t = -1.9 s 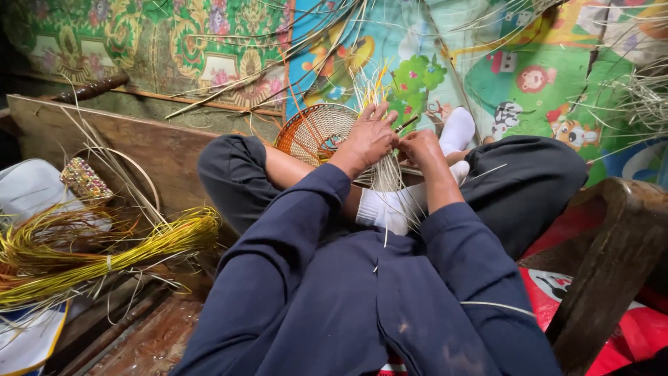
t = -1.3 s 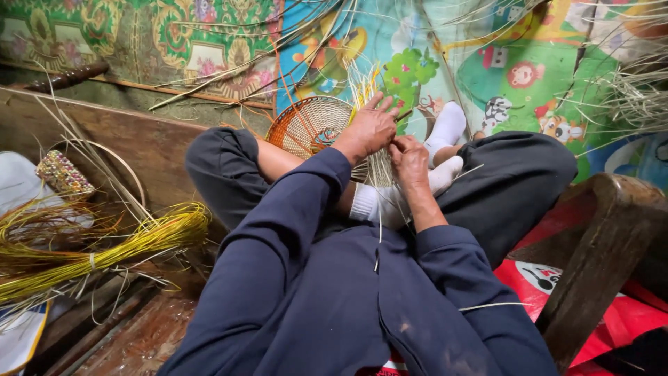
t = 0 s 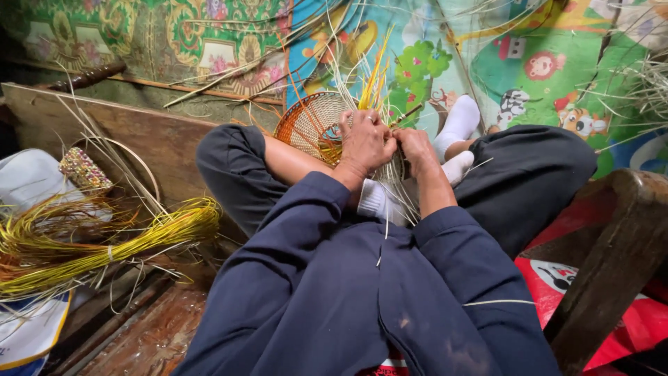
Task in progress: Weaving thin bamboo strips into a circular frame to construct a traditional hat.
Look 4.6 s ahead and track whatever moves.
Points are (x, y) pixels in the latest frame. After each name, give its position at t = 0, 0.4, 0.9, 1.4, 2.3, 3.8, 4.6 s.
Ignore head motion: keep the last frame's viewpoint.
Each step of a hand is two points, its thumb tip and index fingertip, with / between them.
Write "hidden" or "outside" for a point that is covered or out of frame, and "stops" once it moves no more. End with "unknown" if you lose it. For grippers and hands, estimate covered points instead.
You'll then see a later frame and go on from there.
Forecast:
woven bamboo piece with loose white and yellow strips: (388, 165) (390, 165) (378, 120) (386, 157) (391, 158) (389, 157) (392, 161)
left hand: (393, 139)/(385, 139) (391, 138)/(386, 139) (472, 137)/(486, 127) (414, 111)/(393, 124) (397, 129)/(380, 132) (415, 112)/(392, 124) (396, 138)/(381, 139)
right hand: (386, 137)/(391, 138) (394, 142)/(390, 137) (395, 138)/(395, 141) (391, 138)/(392, 137) (388, 134)/(393, 135) (400, 141)/(397, 143) (394, 134)/(398, 135)

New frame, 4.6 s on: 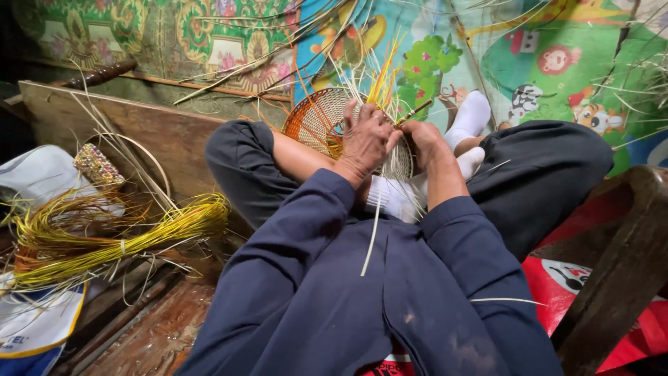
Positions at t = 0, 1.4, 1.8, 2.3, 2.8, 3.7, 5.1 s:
woven bamboo piece with loose white and yellow strips: (398, 155) (394, 150) (395, 149) (399, 155) (398, 156) (390, 143) (388, 139)
left hand: (402, 131)/(386, 132) (418, 102)/(397, 120) (420, 111)/(398, 112) (401, 135)/(385, 135) (397, 128)/(391, 129) (383, 136)/(375, 138) (366, 142)/(361, 148)

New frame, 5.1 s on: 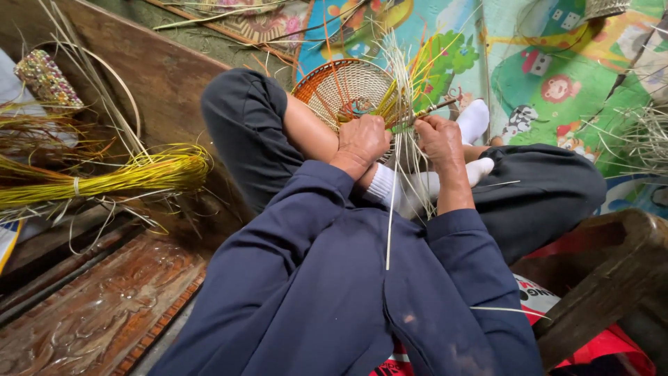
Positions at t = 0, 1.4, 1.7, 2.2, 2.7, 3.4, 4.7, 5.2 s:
woven bamboo piece with loose white and yellow strips: (404, 134) (401, 133) (397, 132) (396, 123) (389, 125) (393, 127) stops
left hand: (385, 133)/(375, 138) (208, 134)/(215, 131) (188, 96)/(197, 94) (370, 124)/(375, 120) (301, 56)/(308, 50) (388, 136)/(389, 119) (394, 128)/(388, 111) (390, 119)/(385, 111)
right hand: (415, 122)/(415, 123) (411, 130)/(414, 132) (411, 141)/(413, 133) (410, 146)/(412, 135) (405, 149)/(407, 122) (402, 65)/(399, 67) (392, 136)/(393, 131) (391, 123)/(400, 121)

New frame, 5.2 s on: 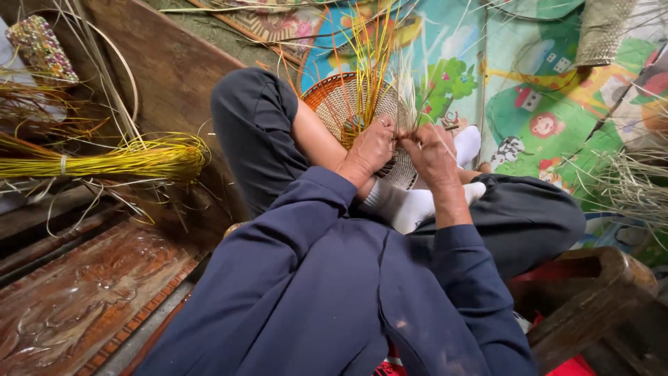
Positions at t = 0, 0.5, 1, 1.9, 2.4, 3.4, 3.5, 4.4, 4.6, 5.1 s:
woven bamboo piece with loose white and yellow strips: (402, 148) (405, 152) (407, 154) (411, 154) (413, 153) (411, 157) (411, 157) (414, 160) stops
left hand: (398, 139)/(394, 131) (404, 153)/(411, 137) (404, 149)/(401, 147) (409, 149)/(404, 143) (408, 146)/(407, 145) (404, 148)/(402, 149) (402, 148)/(405, 147) (410, 150)/(410, 147) (416, 152)/(416, 149) (416, 150)/(420, 143)
right hand: (401, 144)/(411, 143) (410, 149)/(411, 143) (409, 154)/(413, 150) (418, 133)/(429, 139) (414, 143)/(423, 150) (420, 151)/(422, 147) (415, 152)/(418, 145) (426, 152)/(426, 147) (423, 154)/(425, 149) (426, 168)/(425, 164)

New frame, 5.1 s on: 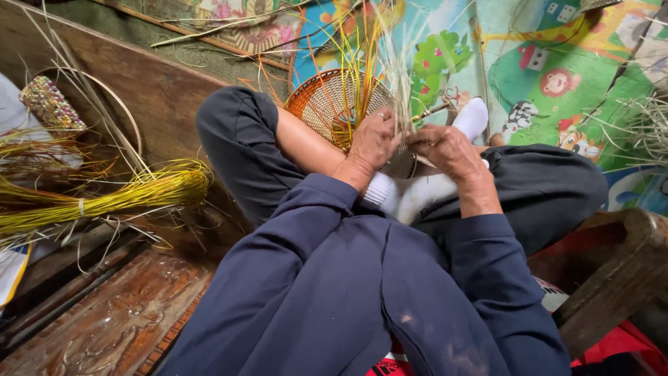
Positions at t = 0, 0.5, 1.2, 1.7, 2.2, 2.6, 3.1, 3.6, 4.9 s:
left hand: (400, 132)/(403, 123) (403, 135)/(395, 133) (403, 135)/(405, 126) (403, 135)/(400, 125) (405, 133)/(401, 126) (410, 131)/(402, 128) (408, 131)/(402, 132) (404, 114)/(394, 112) (409, 117)/(417, 92)
right hand: (413, 148)/(412, 144) (416, 130)/(413, 125) (415, 134)/(413, 133) (421, 141)/(420, 137) (413, 134)/(413, 129) (414, 143)/(413, 139) (418, 123)/(417, 113) (408, 147)/(406, 134) (424, 131)/(437, 130)

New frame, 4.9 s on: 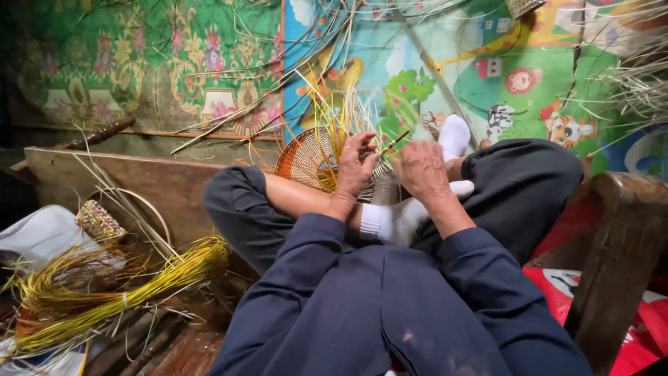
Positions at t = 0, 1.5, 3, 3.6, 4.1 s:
woven bamboo piece with loose white and yellow strips: (383, 172) (385, 192) (381, 181) (384, 184) (384, 185)
left hand: (374, 155)/(373, 133) (413, 141)/(412, 141) (385, 146)/(375, 148) (379, 165)/(371, 166) (379, 166)/(373, 168)
right hand: (394, 162)/(406, 158) (390, 167)/(389, 167) (384, 158)/(388, 159) (386, 158)/(381, 162) (385, 157)/(387, 159)

